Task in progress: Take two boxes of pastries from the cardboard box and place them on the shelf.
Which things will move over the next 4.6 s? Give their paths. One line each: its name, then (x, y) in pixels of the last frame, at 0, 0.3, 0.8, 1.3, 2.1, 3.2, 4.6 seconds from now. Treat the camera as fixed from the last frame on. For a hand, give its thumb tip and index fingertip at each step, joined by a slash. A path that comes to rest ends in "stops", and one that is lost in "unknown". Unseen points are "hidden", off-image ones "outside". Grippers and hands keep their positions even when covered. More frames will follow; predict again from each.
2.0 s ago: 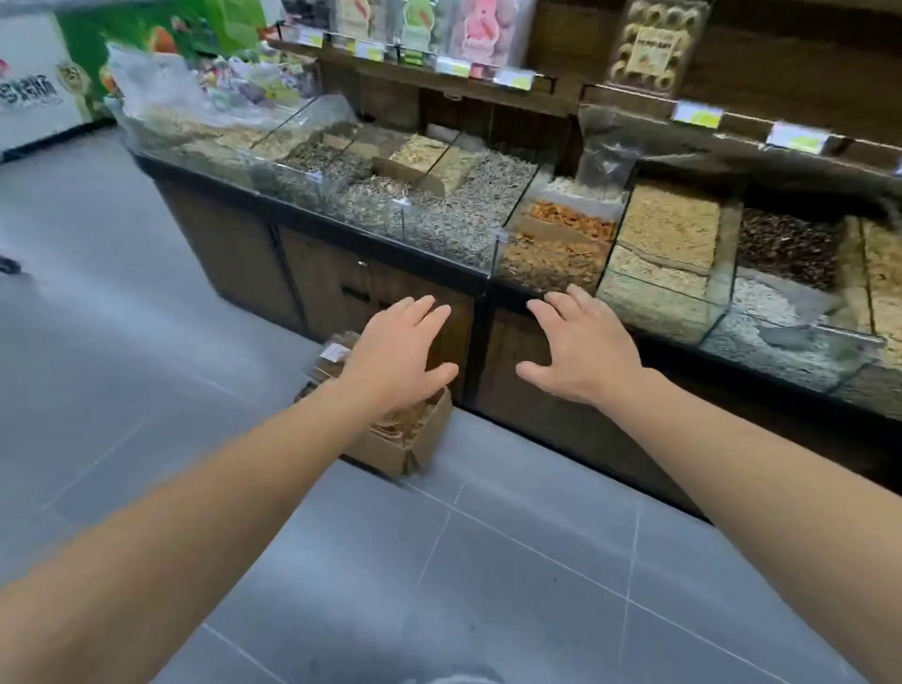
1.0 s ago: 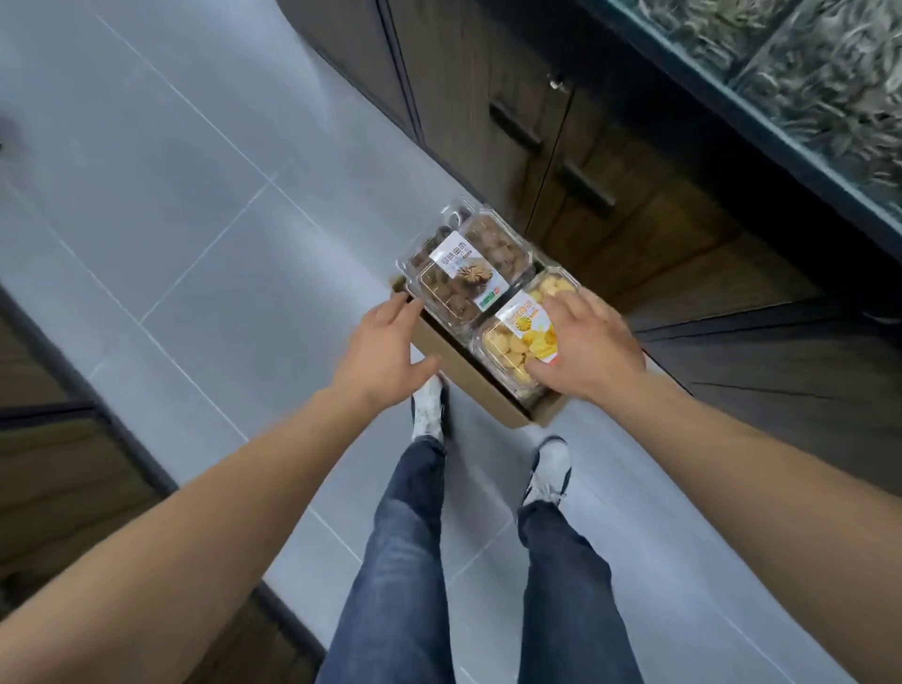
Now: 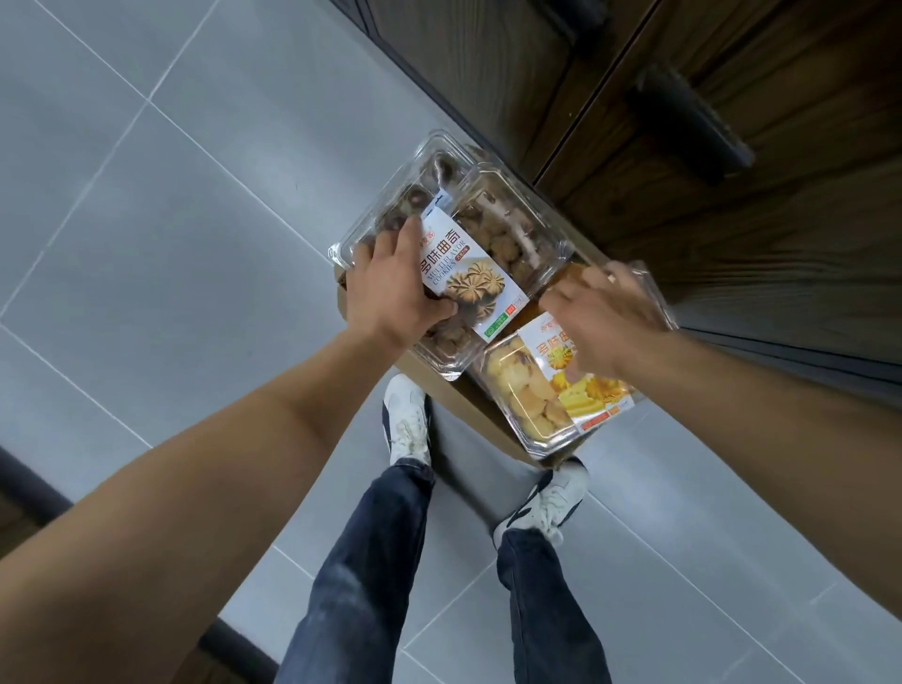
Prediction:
clear box of brown cookies: (481, 271) (485, 268) (492, 281) (533, 300) hidden hidden hidden
clear box of yellow cookies: (571, 367) (606, 362) (611, 363) (646, 380) outside hidden hidden
left hand: (455, 305)/(414, 218) (459, 301)/(427, 201) (490, 322)/(441, 256) (511, 363)/(481, 258) unknown
right hand: (560, 377)/(543, 299) (589, 373)/(606, 277) (602, 375)/(630, 306) (631, 411)/(690, 331) unknown

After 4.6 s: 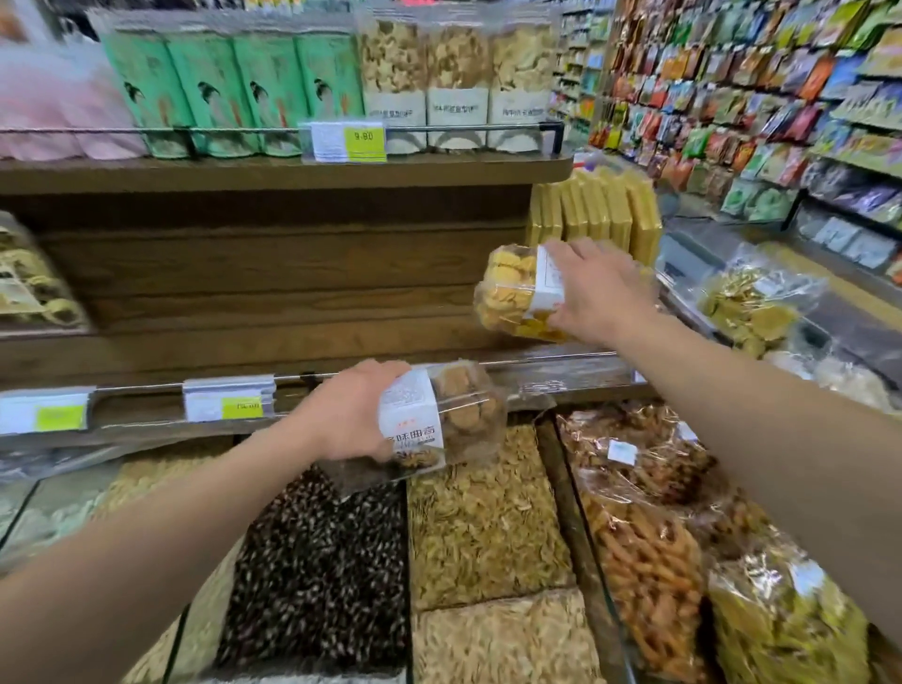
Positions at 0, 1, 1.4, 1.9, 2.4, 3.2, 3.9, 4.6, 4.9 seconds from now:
clear box of brown cookies: (414, 426) (443, 389) (514, 281) (515, 313) (502, 325) hidden hidden hidden hidden
clear box of yellow cookies: (547, 293) (516, 286) (519, 274) (524, 258) (524, 258) hidden hidden hidden hidden
left hand: (392, 460)/(407, 368) (417, 421)/(448, 347) (486, 314)/(500, 228) (490, 309)/(506, 263) (430, 438)/(430, 371) outside unknown
right hand: (547, 319)/(548, 242) (527, 313)/(530, 250) (592, 336)/(613, 263) (574, 354)/(589, 279) (518, 444)/(527, 349) outside unknown

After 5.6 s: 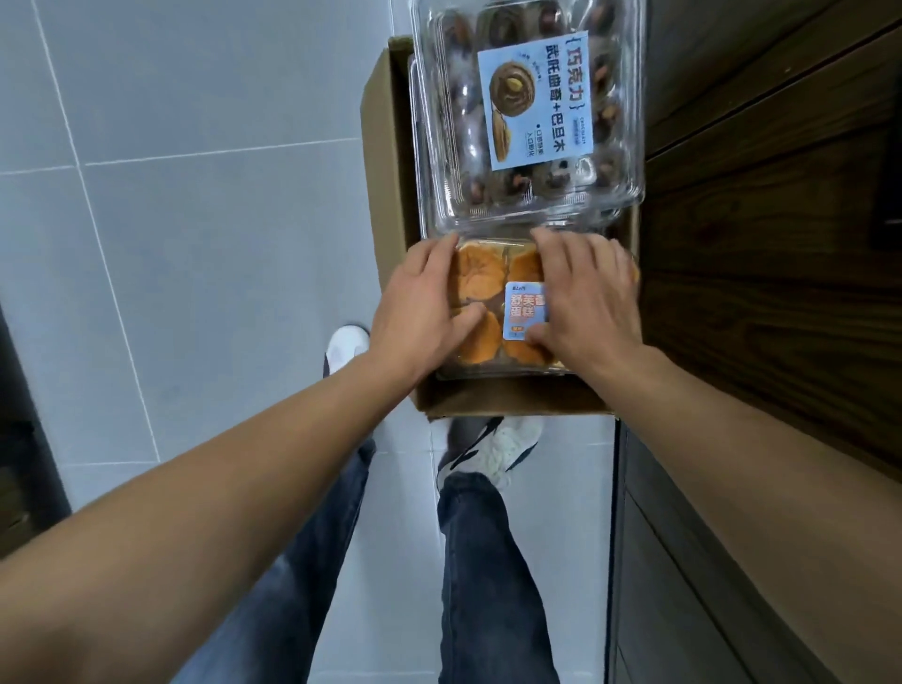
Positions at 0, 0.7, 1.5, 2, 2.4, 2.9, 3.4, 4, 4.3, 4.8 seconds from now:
clear box of golden cakes: (524, 306) (526, 335) (589, 449) (587, 428) (587, 430) (596, 472) outside hidden hidden hidden
clear box of golden cakes: hidden (497, 400) (540, 317) (542, 324) (546, 326) (541, 366) hidden hidden hidden hidden
left hand: (484, 301)/(456, 236) (480, 389)/(482, 298) (514, 341)/(503, 262) (503, 343)/(498, 275) (507, 360)/(517, 315) (501, 396)/(518, 314) unknown
right hand: (525, 334)/(538, 232) (526, 396)/(546, 290) (590, 486)/(586, 408) (584, 455)/(577, 374) (585, 463)/(579, 386) (593, 515)/(589, 436) unknown

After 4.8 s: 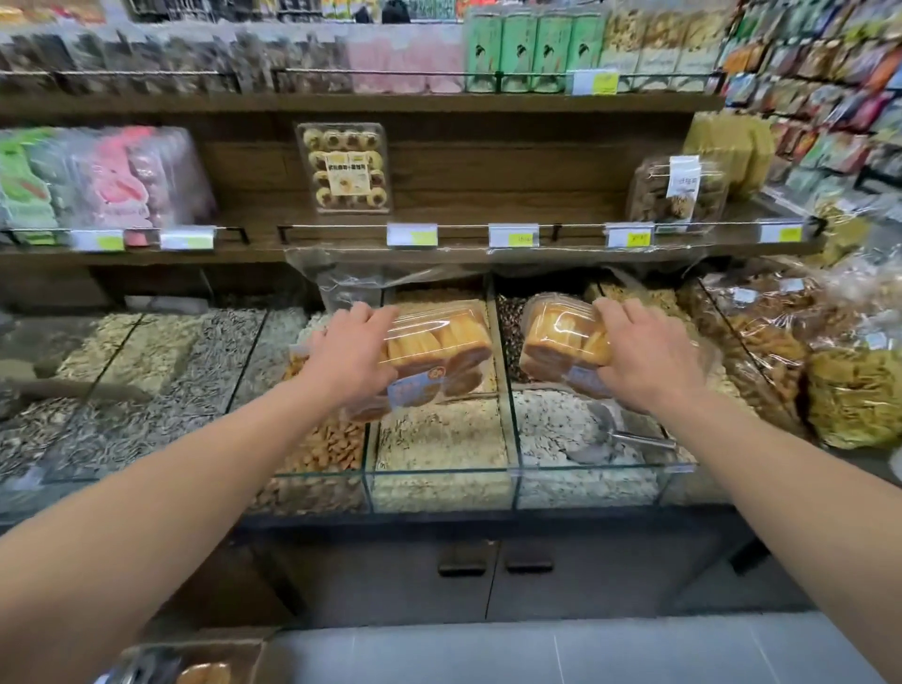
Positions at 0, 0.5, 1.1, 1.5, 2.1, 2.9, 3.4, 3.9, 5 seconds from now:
clear box of golden cakes: (603, 350) (593, 210) (578, 170) (566, 179) (570, 174) (571, 153) (571, 153) (571, 153) hidden
clear box of golden cakes: (416, 361) (471, 262) (525, 220) (525, 224) (534, 201) (567, 178) (569, 175) (569, 169) hidden
left hand: (396, 365)/(398, 303) (454, 268)/(458, 225) (505, 227)/(508, 201) (503, 225)/(510, 201) (513, 205)/(522, 174) (545, 186)/(554, 148) (549, 181)/(553, 142) (515, 218)/(509, 186) outside
right hand: (598, 368)/(594, 307) (590, 222)/(590, 174) (579, 179)/(574, 142) (568, 183)/(560, 142) (583, 185)/(582, 140) (606, 196)/(611, 149) (600, 197)/(605, 149) (561, 233)/(564, 183) (176, 643)/(139, 570)

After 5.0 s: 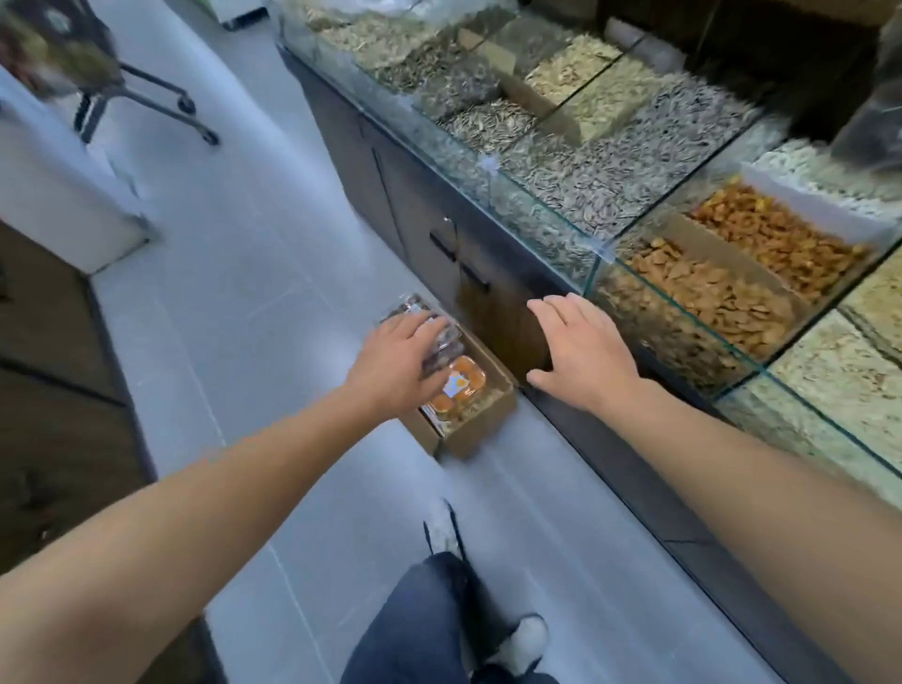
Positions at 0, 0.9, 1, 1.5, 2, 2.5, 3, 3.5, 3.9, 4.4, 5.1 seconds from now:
clear box of golden cakes: (454, 385) (454, 385) (454, 385) (450, 388) (461, 398) (449, 381) (453, 366) (443, 366) (441, 367) (439, 370) (421, 332)
clear box of chocolate cookies with blue label: (420, 324) (420, 324) (420, 324) (420, 324) (420, 324) (420, 324) (420, 324) (420, 324) (413, 331) (407, 334) (386, 272)
left hand: (450, 372)/(439, 327) (400, 388)/(390, 369) (413, 393)/(402, 375) (438, 401)/(426, 384) (443, 408)/(431, 386) (424, 395)/(424, 380) (403, 344)/(407, 320) (403, 336)/(418, 317) (414, 332)/(438, 308) (413, 331)/(439, 307) (391, 260)/(414, 257)
right hand: (525, 374)/(531, 302) (440, 378)/(438, 353) (447, 384)/(443, 359) (461, 405)/(449, 379) (461, 395)/(448, 367) (452, 391)/(450, 368) (446, 369)/(464, 350) (432, 370)/(458, 364) (429, 364)/(455, 370) (427, 371)/(451, 374) (404, 332)/(433, 330)

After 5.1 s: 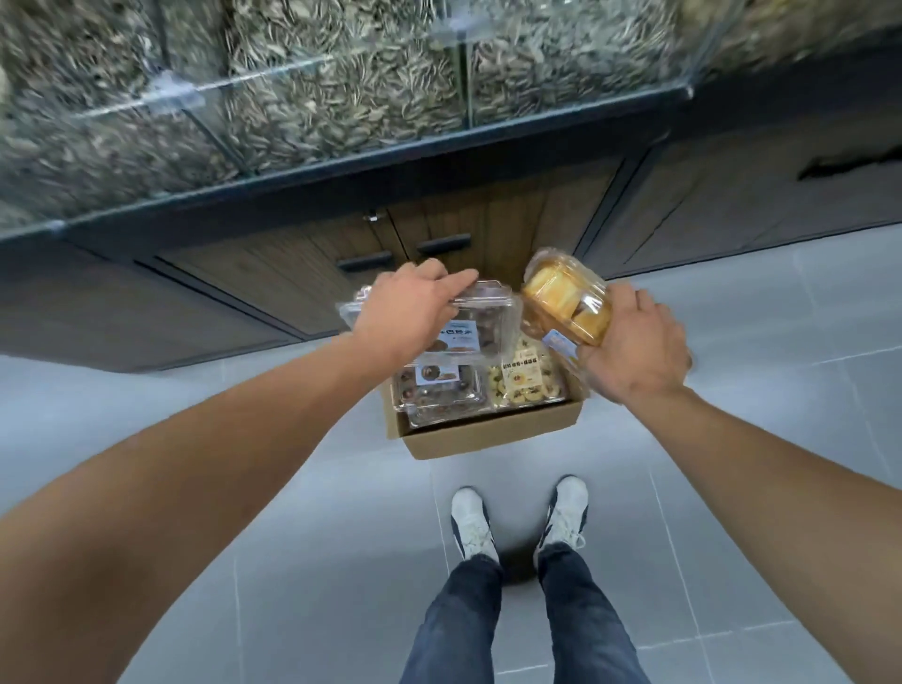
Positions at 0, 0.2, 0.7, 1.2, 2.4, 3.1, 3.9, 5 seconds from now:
clear box of golden cakes: (585, 322) (655, 259) outside hidden hidden outside outside outside
clear box of chocolate cookies with blue label: (440, 327) (449, 263) outside hidden outside outside hidden outside
left hand: (453, 300)/(471, 262) (472, 209)/(504, 155) unknown
right hand: (576, 345)/(609, 299) (654, 286)/(711, 202) unknown

